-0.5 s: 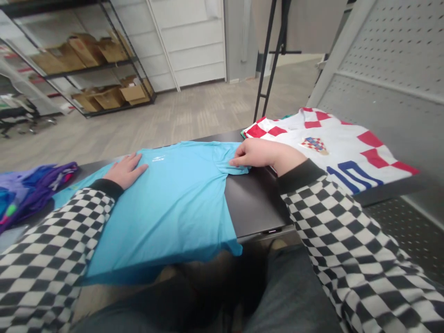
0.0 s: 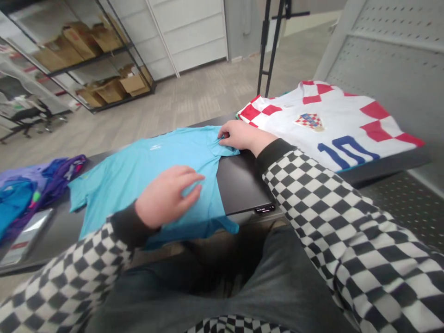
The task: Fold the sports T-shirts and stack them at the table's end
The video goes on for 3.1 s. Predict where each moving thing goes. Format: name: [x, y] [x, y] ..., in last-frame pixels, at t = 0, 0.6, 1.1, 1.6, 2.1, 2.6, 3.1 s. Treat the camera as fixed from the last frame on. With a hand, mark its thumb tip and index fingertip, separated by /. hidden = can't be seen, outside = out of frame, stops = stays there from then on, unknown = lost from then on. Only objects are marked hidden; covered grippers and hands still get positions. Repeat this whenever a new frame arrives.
light blue sports T-shirt: [161, 176] [164, 180] [160, 181] [161, 179] [160, 180] [161, 179] [167, 184]
left hand: [198, 183]/[203, 177] [219, 212]/[217, 209] [223, 209]/[225, 213] [222, 225]/[221, 195] [201, 247]/[213, 221] [142, 223]/[136, 204] [134, 221]/[129, 200]
right hand: [223, 142]/[219, 138] [217, 142]/[221, 137] [219, 142]/[221, 137] [221, 141]/[221, 136] [221, 141]/[220, 137] [221, 141]/[221, 137] [230, 130]/[224, 129]

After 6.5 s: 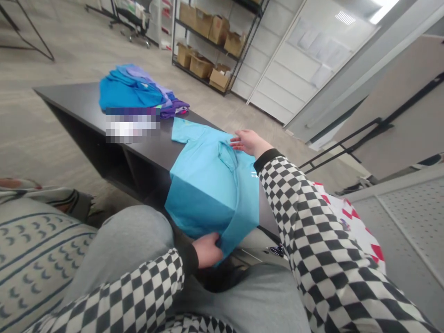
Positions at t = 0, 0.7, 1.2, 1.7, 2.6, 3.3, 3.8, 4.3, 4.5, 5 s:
light blue sports T-shirt: [212, 185] [218, 174] [216, 175] [213, 171] [210, 171] [214, 169] [221, 172] [227, 173] [226, 169] [226, 169]
left hand: [218, 256]/[223, 252] [239, 226]/[235, 231] [238, 224]/[233, 233] [234, 218]/[232, 225] [232, 218]/[230, 222] [229, 214]/[228, 219] [222, 204]/[214, 205] [203, 215]/[196, 217] [242, 222]/[248, 209] [264, 173]/[257, 159]
right hand: [232, 130]/[233, 132] [240, 154]/[239, 152] [247, 144]/[245, 143] [228, 144]/[228, 143] [224, 142]/[223, 143] [233, 134]/[230, 135] [237, 158]/[235, 152] [248, 147]/[243, 145] [283, 149]/[271, 145] [323, 173]/[309, 175]

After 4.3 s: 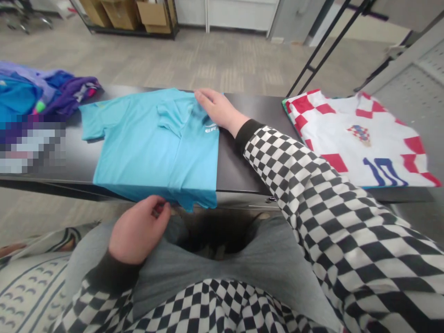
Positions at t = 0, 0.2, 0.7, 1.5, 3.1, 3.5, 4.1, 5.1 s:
light blue sports T-shirt: [161, 146] [156, 142] [156, 142] [156, 142] hidden [203, 143] [234, 159] [226, 150]
left hand: [170, 204]/[167, 208] [210, 195]/[216, 175] [223, 118]/[213, 103] [242, 119]/[233, 103] unknown
right hand: [192, 92]/[190, 93] [239, 64]/[225, 70] [311, 67]/[294, 84] [292, 79]/[275, 90] [294, 81]/[275, 92] [291, 79]/[274, 92] [275, 90]/[266, 104] [238, 128]/[234, 132]

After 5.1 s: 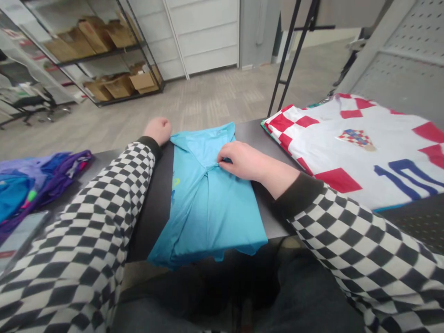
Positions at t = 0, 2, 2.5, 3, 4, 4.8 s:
light blue sports T-shirt: [208, 196] [212, 185] [209, 181] [209, 185] [211, 181] [214, 226]
left hand: [169, 129]/[171, 131] [206, 280]/[196, 262] [196, 252]/[185, 263] [178, 253]/[175, 256] [213, 266]/[206, 249] [201, 316]/[197, 295]
right hand: [221, 163]/[218, 167] [218, 166]/[218, 160] [215, 166]/[216, 161] [214, 165]/[217, 161] [262, 208]/[249, 190] [233, 313]/[235, 289]

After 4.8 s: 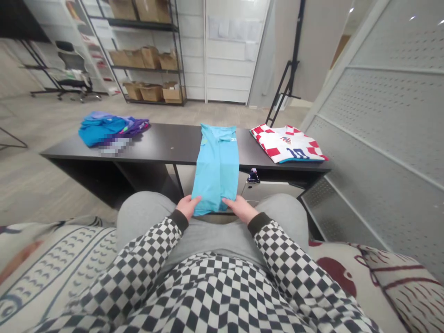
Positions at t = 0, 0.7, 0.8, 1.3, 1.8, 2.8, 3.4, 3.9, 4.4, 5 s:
light blue sports T-shirt: [217, 166] [219, 166] [219, 166] [219, 164] [221, 142] [220, 146] [220, 151] [219, 146] [218, 161] [210, 163]
left hand: [205, 196]/[201, 198] [194, 204]/[201, 195] [187, 203]/[200, 192] [190, 179]/[200, 175] unknown
right hand: [219, 200]/[221, 199] [239, 204]/[230, 188] [243, 204]/[230, 186] [243, 179]/[235, 175] [234, 121]/[228, 125] [238, 127]/[239, 121] [235, 171]/[230, 162] [243, 156]/[241, 155] [243, 118]/[247, 118] [230, 140]/[230, 140]

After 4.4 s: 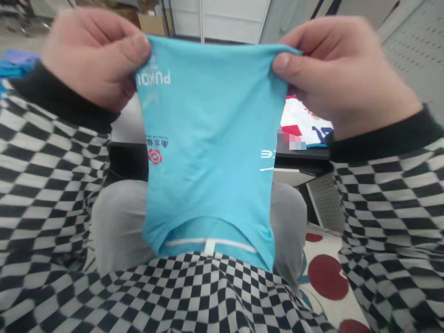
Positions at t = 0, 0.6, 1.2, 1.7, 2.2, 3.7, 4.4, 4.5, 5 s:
light blue sports T-shirt: [210, 148] [204, 138] [188, 124] [213, 115] [231, 120] [231, 126] [256, 174] [264, 147] [295, 90]
left hand: [158, 48]/[151, 59] [188, 101]/[182, 100] unknown
right hand: [264, 66]/[271, 67] [231, 106]/[232, 106] [205, 86]/[197, 77] [230, 102]/[232, 100] [242, 121]/[251, 114] [260, 124]/[259, 123] [292, 115]/[296, 119] [305, 87]/[310, 90] [341, 93]/[333, 97]

